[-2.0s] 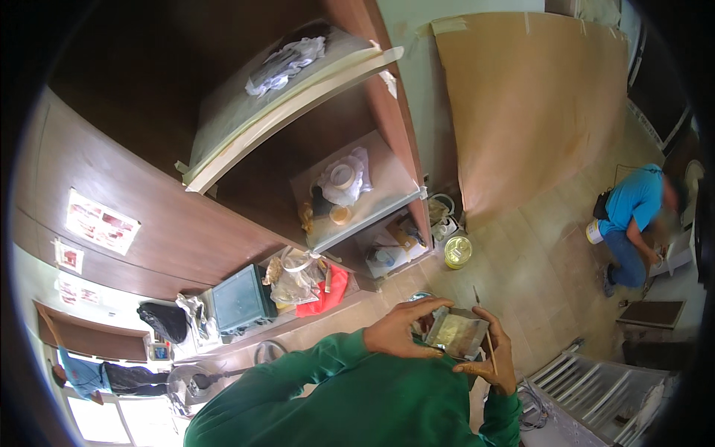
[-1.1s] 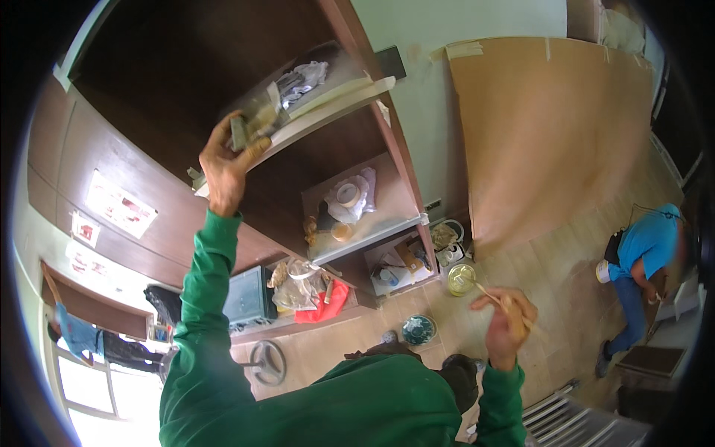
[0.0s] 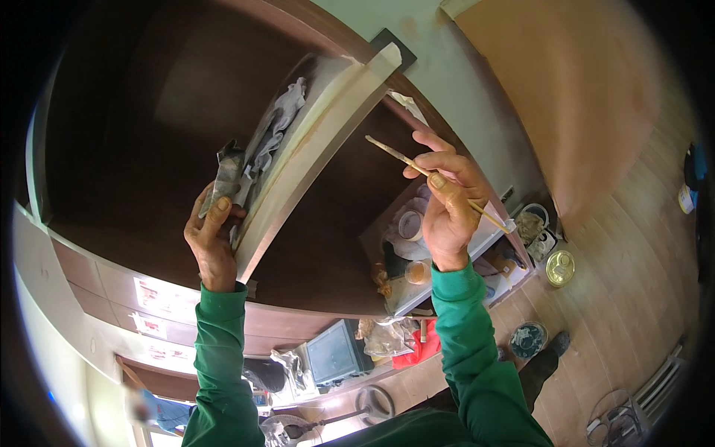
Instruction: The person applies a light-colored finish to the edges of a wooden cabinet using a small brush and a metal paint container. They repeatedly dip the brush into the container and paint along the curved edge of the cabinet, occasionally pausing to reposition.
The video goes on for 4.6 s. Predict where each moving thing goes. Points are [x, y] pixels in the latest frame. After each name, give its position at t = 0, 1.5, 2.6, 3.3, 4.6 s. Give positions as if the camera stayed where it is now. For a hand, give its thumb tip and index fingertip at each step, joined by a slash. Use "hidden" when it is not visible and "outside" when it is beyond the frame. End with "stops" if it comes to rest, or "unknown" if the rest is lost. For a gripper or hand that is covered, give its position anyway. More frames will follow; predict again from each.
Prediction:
thin wooden paintbrush: [437, 180] [417, 168] stops

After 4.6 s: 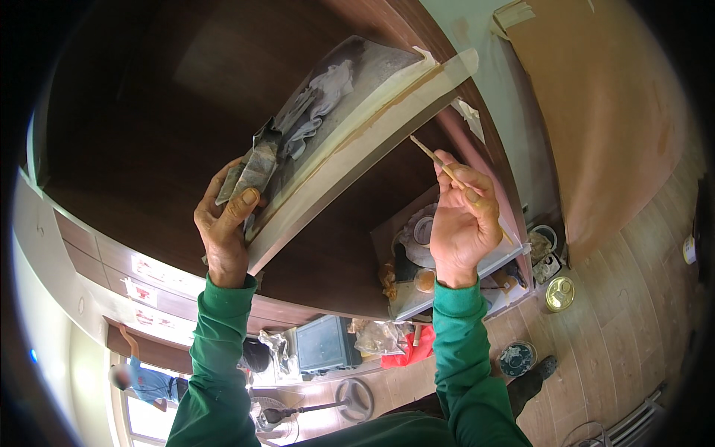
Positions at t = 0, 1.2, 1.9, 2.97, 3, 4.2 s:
thin wooden paintbrush: [460, 184] [451, 193] [443, 200] [435, 212] [437, 213] [461, 188]
right hand: [472, 197]/[459, 171] [460, 202]/[447, 178] [452, 206]/[438, 183] [443, 215]/[430, 194] [446, 217]/[432, 194] [469, 195]/[458, 168]

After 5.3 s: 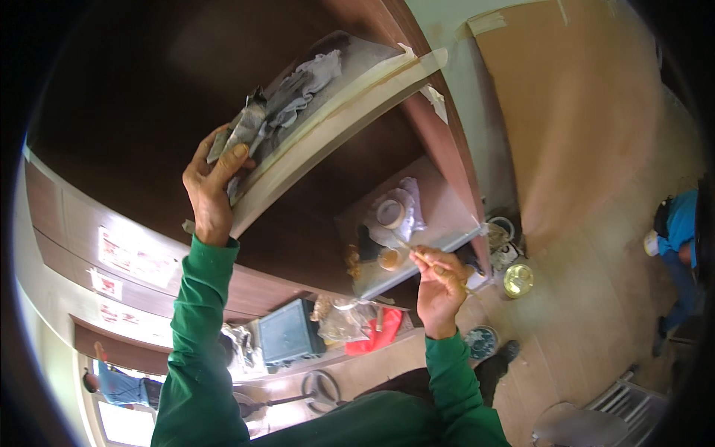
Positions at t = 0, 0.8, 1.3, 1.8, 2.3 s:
small metal paint container: [242, 129] [200, 118] [214, 118] [243, 116] [247, 119]
thin wooden paintbrush: [427, 261] [472, 338] [439, 259] [342, 228] [339, 204]
left hand: [240, 145]/[235, 127] [186, 139]/[198, 127] [193, 143]/[208, 127] [220, 137]/[242, 127] [225, 138]/[246, 126]
right hand: [440, 271]/[430, 255] [472, 335]/[467, 331] [449, 267]/[442, 258] [377, 246]/[365, 232] [366, 223]/[354, 210]

